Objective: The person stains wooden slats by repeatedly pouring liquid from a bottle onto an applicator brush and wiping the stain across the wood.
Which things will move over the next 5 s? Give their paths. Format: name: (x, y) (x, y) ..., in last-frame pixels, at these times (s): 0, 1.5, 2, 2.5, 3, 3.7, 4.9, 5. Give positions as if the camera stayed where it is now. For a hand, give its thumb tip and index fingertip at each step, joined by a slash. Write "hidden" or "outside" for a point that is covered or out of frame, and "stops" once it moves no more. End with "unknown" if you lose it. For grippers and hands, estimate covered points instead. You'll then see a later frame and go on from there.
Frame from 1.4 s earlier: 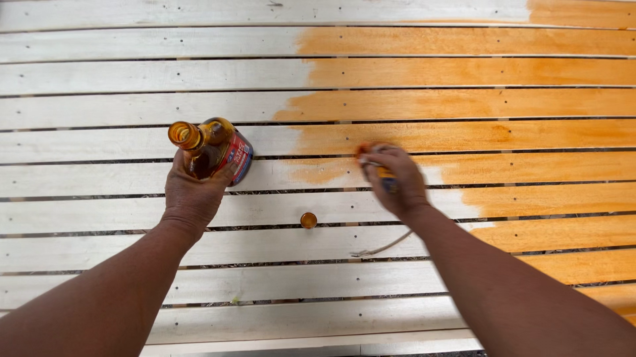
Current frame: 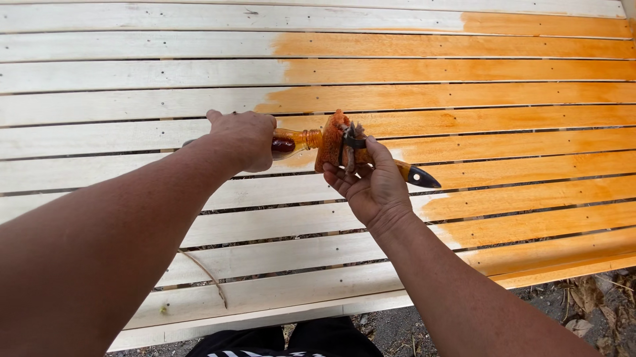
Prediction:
amber glass stain bottle: (273, 145) (198, 123) (213, 125) (204, 120) (202, 127) (228, 122) (208, 111) (209, 109)
yellow-and-black brush with sponge pad: (366, 154) (415, 167) (281, 181) (318, 158) (309, 158) (259, 196) (299, 168) (286, 179)
left hand: (261, 158)/(269, 142) (222, 138)/(198, 116) (232, 141)/(207, 115) (223, 139)/(198, 116) (221, 143)/(194, 119) (245, 148)/(214, 116) (228, 132)/(201, 99) (229, 130)/(201, 99)
right hand: (371, 137)/(351, 143) (402, 165)/(402, 153) (272, 190)/(266, 179) (313, 164)/(311, 156) (303, 162)/(299, 157) (240, 197)/(241, 184) (303, 169)/(300, 163) (278, 185)/(274, 175)

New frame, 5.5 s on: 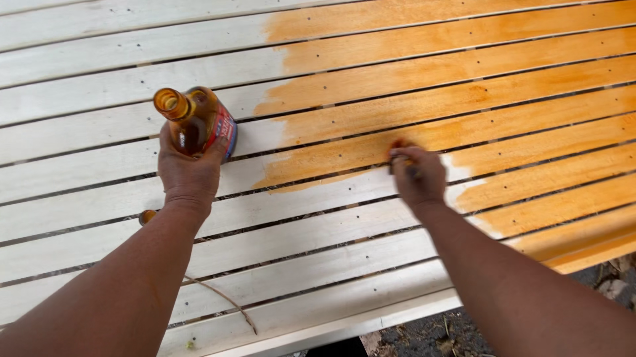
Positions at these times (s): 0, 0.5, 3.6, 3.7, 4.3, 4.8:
amber glass stain bottle: (199, 124) (220, 130) (239, 137) (239, 137) (239, 137) (270, 128)
yellow-and-black brush with sponge pad: (405, 160) (441, 150) (203, 168) (209, 167) (368, 228) (349, 225)
left hand: (229, 140)/(190, 111) (244, 142)/(210, 115) unknown
right hand: (400, 162)/(398, 156) (438, 144)/(432, 142) (191, 169)/(187, 159) (197, 169)/(192, 160) (360, 232)/(355, 217) (350, 226)/(349, 213)

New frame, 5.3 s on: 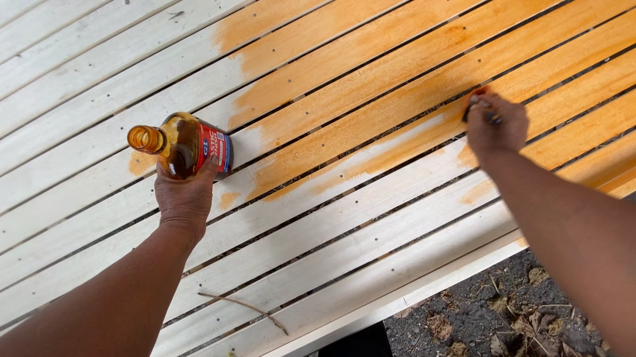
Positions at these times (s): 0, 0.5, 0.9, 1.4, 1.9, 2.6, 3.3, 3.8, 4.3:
amber glass stain bottle: (187, 146) (165, 149) (162, 156) (140, 200) (228, 205) (263, 155) (239, 162) (244, 157) (256, 157)
yellow-and-black brush with sponge pad: (484, 109) (406, 146) (321, 201) (354, 176) (368, 183) (376, 153) (464, 120) (444, 124) (307, 220)
left hand: (217, 158)/(188, 147) (209, 158)/(177, 143) (213, 160)/(179, 141) (203, 204)/(179, 155) (242, 204)/(240, 182) (285, 170)/(257, 126) (267, 166)/(241, 146) (265, 166)/(238, 148) (276, 161)/(249, 142)
right hand: (466, 108)/(463, 102) (391, 151)/(387, 137) (317, 203)/(312, 196) (331, 164)/(333, 168) (362, 160)/(358, 167) (374, 133)/(354, 143) (455, 113)/(458, 105) (436, 130)/(432, 118) (297, 231)/(286, 222)

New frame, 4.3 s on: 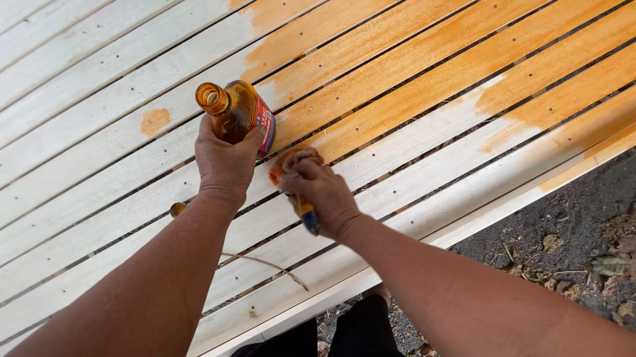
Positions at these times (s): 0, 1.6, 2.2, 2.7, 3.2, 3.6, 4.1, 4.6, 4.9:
amber glass stain bottle: (238, 117) (318, 104) (331, 85) (347, 70) (360, 81) (312, 124) (301, 122) (350, 96) (362, 110)
yellow-and-black brush with sponge pad: (299, 188) (463, 118) (456, 99) (446, 107) (425, 150) (398, 182) (438, 139) (452, 124) (444, 138)
left hand: (264, 127)/(237, 109) (344, 122)/(318, 97) (352, 108)/(325, 78) (367, 100)/(336, 61) (369, 110)/(350, 65) (323, 153)/(302, 100) (306, 150)/(305, 106) (307, 119)/(313, 92) (304, 122)/(314, 107)
right hand: (291, 200)/(279, 190) (450, 116)/(446, 106) (446, 100)/(441, 94) (430, 96)/(421, 88) (410, 157)/(406, 147) (380, 188)/(383, 179) (467, 114)/(432, 124) (459, 93)/(441, 111) (456, 108)/(436, 119)

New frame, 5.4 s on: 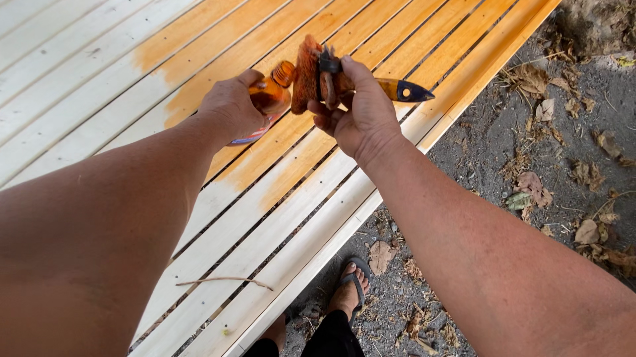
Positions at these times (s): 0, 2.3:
yellow-and-black brush with sponge pad: (346, 82) (352, 110)
left hand: (271, 123)/(263, 80) (261, 124)/(242, 91)
right hand: (347, 62)/(334, 74) (345, 104)/(352, 103)

